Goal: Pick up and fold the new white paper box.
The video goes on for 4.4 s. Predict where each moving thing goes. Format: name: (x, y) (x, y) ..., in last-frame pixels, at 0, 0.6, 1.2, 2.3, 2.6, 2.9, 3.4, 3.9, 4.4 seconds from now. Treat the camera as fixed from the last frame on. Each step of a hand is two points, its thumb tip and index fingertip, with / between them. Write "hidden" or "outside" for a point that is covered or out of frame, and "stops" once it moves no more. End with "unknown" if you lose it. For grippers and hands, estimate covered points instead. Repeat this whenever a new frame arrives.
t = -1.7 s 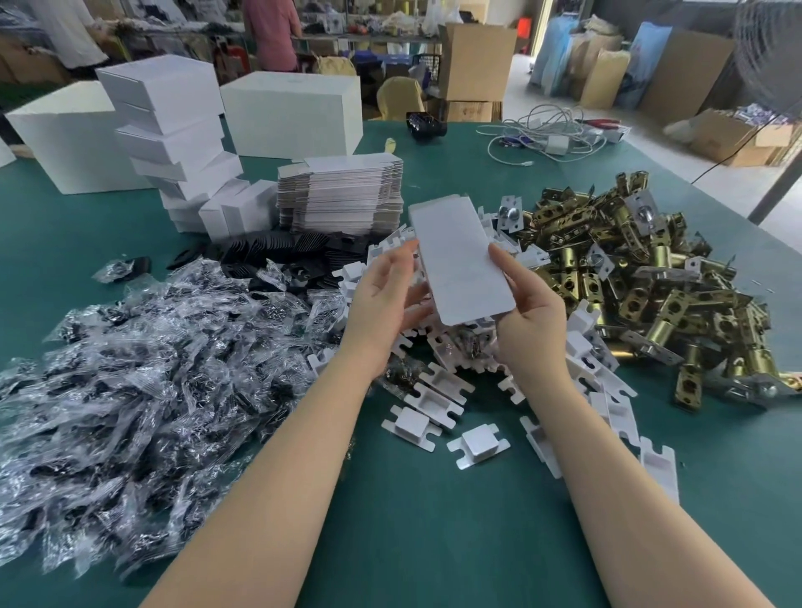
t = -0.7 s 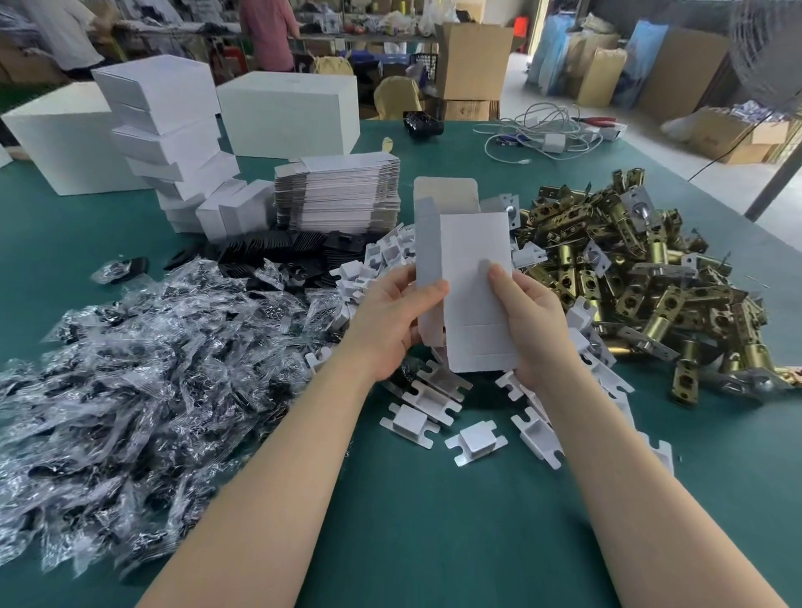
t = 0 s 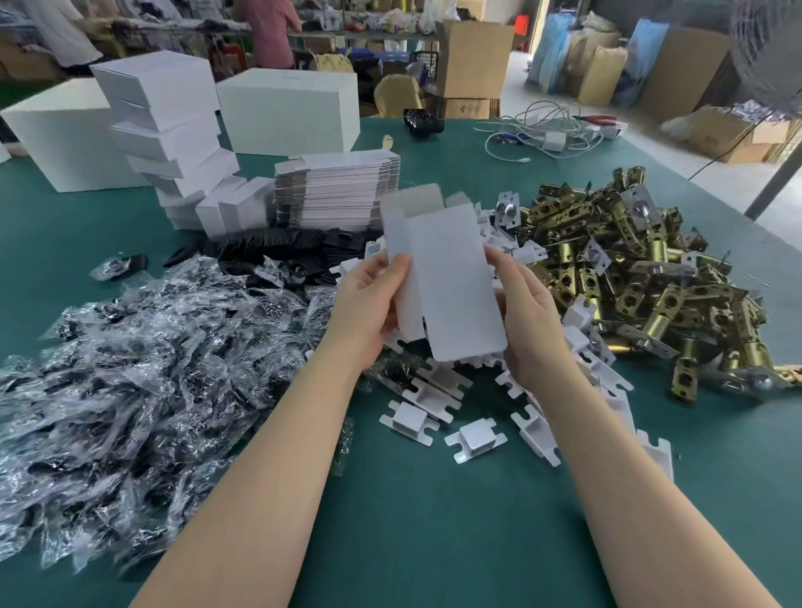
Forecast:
white paper box: (446, 276) (465, 266) (466, 266) (469, 269) (468, 278) (467, 269) (463, 276) (465, 264) (455, 330)
left hand: (407, 258)/(412, 255) (443, 274)/(441, 245) (441, 256)/(447, 232) (454, 277)/(446, 260) (441, 289)/(434, 286) (440, 277)/(439, 270) (448, 276)/(446, 240) (462, 287)/(453, 224) (455, 229)/(448, 223)
right hand: (491, 258)/(468, 257) (464, 291)/(485, 232) (501, 261)/(482, 229) (470, 282)/(487, 270) (478, 299)/(493, 294) (500, 283)/(489, 275) (475, 283)/(480, 247) (471, 271)/(487, 234) (481, 240)/(477, 240)

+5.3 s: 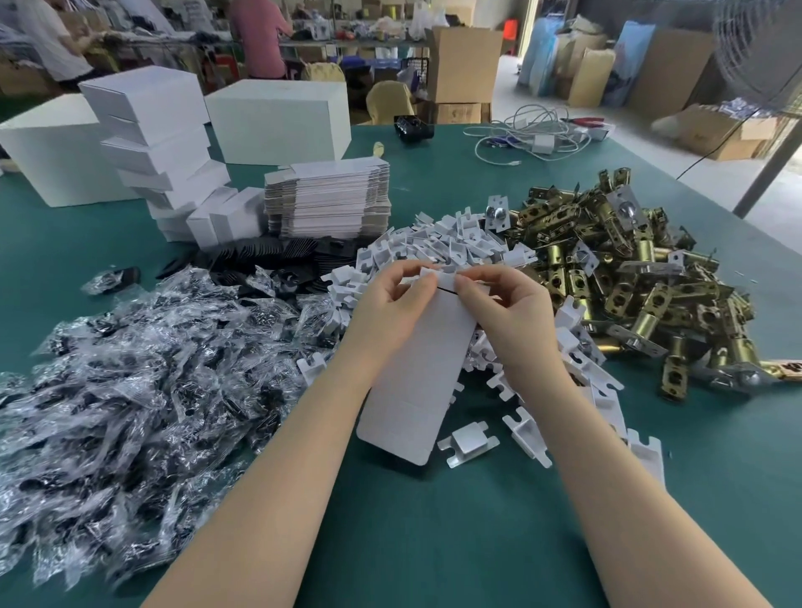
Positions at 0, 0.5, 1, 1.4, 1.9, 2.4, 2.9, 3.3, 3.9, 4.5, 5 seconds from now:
white paper box: (420, 366) (412, 335) (407, 332) (410, 323) (410, 314) (418, 245) (419, 248) (403, 238) (408, 245) (446, 227) (411, 240)
left hand: (433, 269)/(438, 264) (416, 249)/(420, 255) (406, 252)/(410, 256) (400, 244)/(397, 248) (423, 244)/(401, 240) (440, 285)/(395, 205) (438, 287)/(398, 202) (428, 271)/(372, 200) (431, 282)/(385, 195) (438, 282)/(390, 185) (422, 264)/(400, 233)
right hand: (457, 279)/(458, 275) (441, 246)/(439, 250) (427, 247)/(425, 245) (420, 239)/(427, 246) (432, 229)/(439, 235) (437, 209)/(433, 201) (436, 217)/(430, 204) (424, 222)/(419, 191) (413, 239)/(406, 201) (472, 233)/(461, 249) (416, 228)/(419, 236)

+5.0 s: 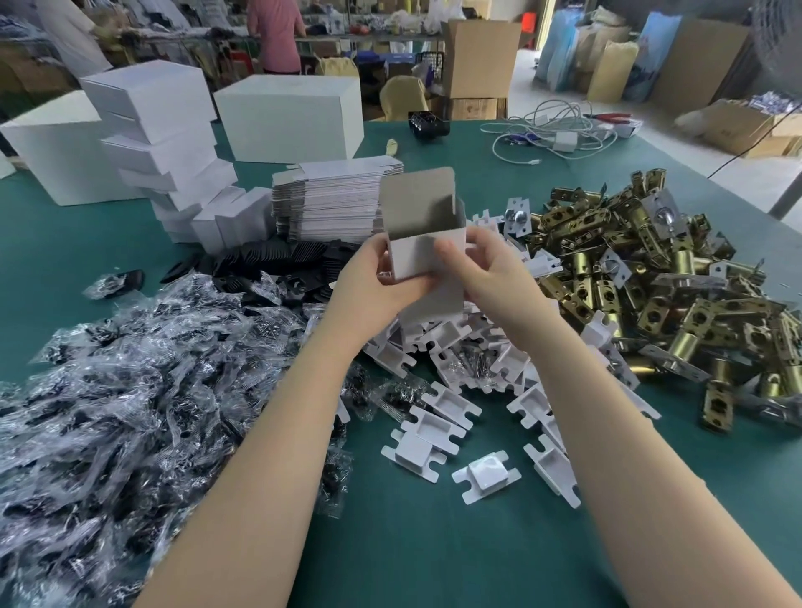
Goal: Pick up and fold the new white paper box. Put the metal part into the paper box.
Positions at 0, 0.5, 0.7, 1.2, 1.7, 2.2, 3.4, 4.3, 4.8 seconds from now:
white paper box: (426, 248) (459, 273) (464, 300) (460, 297) (459, 297) (460, 295) (460, 295) (470, 297) (466, 300)
brass metal latch: hidden hidden hidden hidden (576, 296) (562, 274) (568, 240) (484, 232) (465, 262)
left hand: (438, 275)/(415, 241) (467, 307)/(450, 260) (475, 342)/(459, 299) (471, 347)/(453, 297) (472, 346)/(451, 300) (474, 344)/(451, 300) (473, 344)/(453, 297) (465, 333)/(441, 289) (462, 331)/(443, 287)
right hand: (433, 236)/(435, 245) (578, 213)/(561, 226) (566, 284)/(567, 284) (566, 317)/(599, 301) (575, 309)/(608, 307) (566, 264)/(580, 258) (587, 211)/(606, 225) (488, 195)/(480, 182) (457, 270)/(464, 263)

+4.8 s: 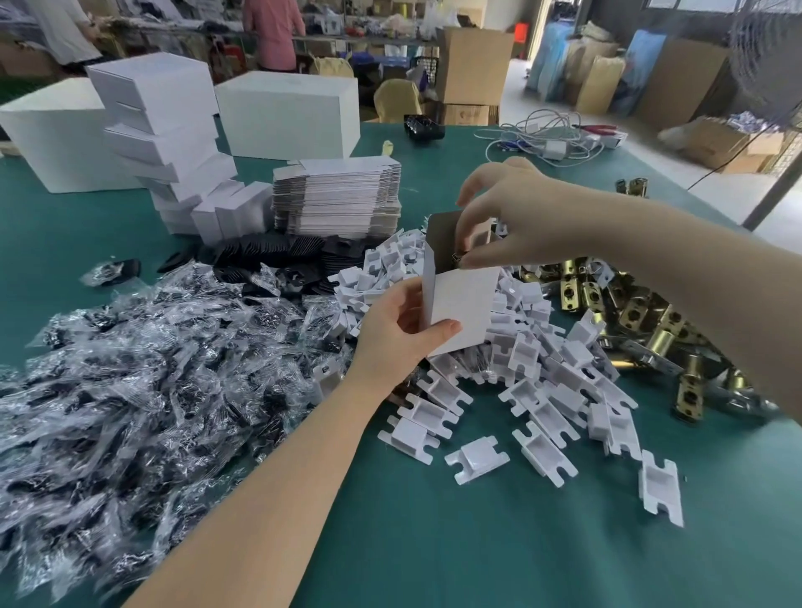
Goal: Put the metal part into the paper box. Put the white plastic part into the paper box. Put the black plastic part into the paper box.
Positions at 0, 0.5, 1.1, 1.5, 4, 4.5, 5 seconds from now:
white plastic part: hidden hidden (524, 344) (545, 274) hidden hidden hidden
right hand: (454, 265)/(460, 258) (507, 210)/(510, 202) (507, 334)/(523, 335) (523, 268)/(542, 270) (314, 274)/(303, 254) (310, 274)/(305, 269) (374, 103)/(361, 120)

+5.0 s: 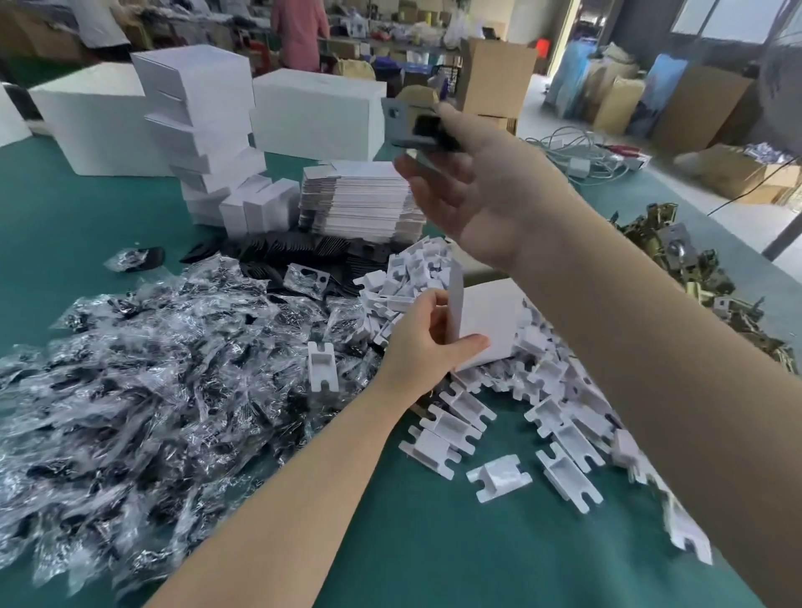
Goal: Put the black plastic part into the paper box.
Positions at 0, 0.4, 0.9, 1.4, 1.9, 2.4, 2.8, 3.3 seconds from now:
white paper box: (485, 316) (484, 299) (485, 303) (486, 307) (488, 313) (487, 313) (494, 319) (494, 314)
black plastic plate: (420, 127) (556, 290) (547, 243) (501, 242) (484, 279) (480, 285) hidden hidden
left hand: (478, 342)/(455, 310) (484, 343)/(463, 309) (486, 342)/(463, 308) (483, 340)/(461, 305) (486, 342)/(462, 307) (482, 337)/(465, 298) stops
right hand: (432, 112)/(414, 127) (575, 267)/(537, 282) (532, 260)/(544, 234) (493, 241)/(498, 233) (491, 278)/(472, 275) (491, 279)/(472, 283) (500, 284)/(477, 292) (492, 280)/(475, 287)

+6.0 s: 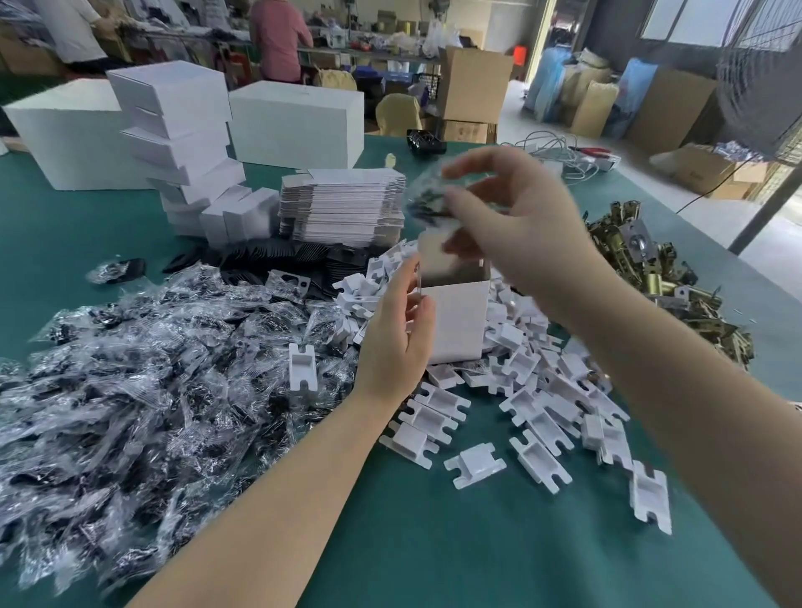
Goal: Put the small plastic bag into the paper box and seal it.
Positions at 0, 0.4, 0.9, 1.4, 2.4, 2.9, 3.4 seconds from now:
small clear plastic bag of screws: (430, 198) (456, 258) (440, 268) (446, 272) (441, 270) (439, 269) (439, 276)
right hand: (444, 195)/(445, 182) (458, 250)/(460, 238) (451, 265)/(442, 263) (457, 246)/(431, 251) (431, 268)/(431, 262) (444, 251)/(433, 250) (454, 252)/(432, 257)

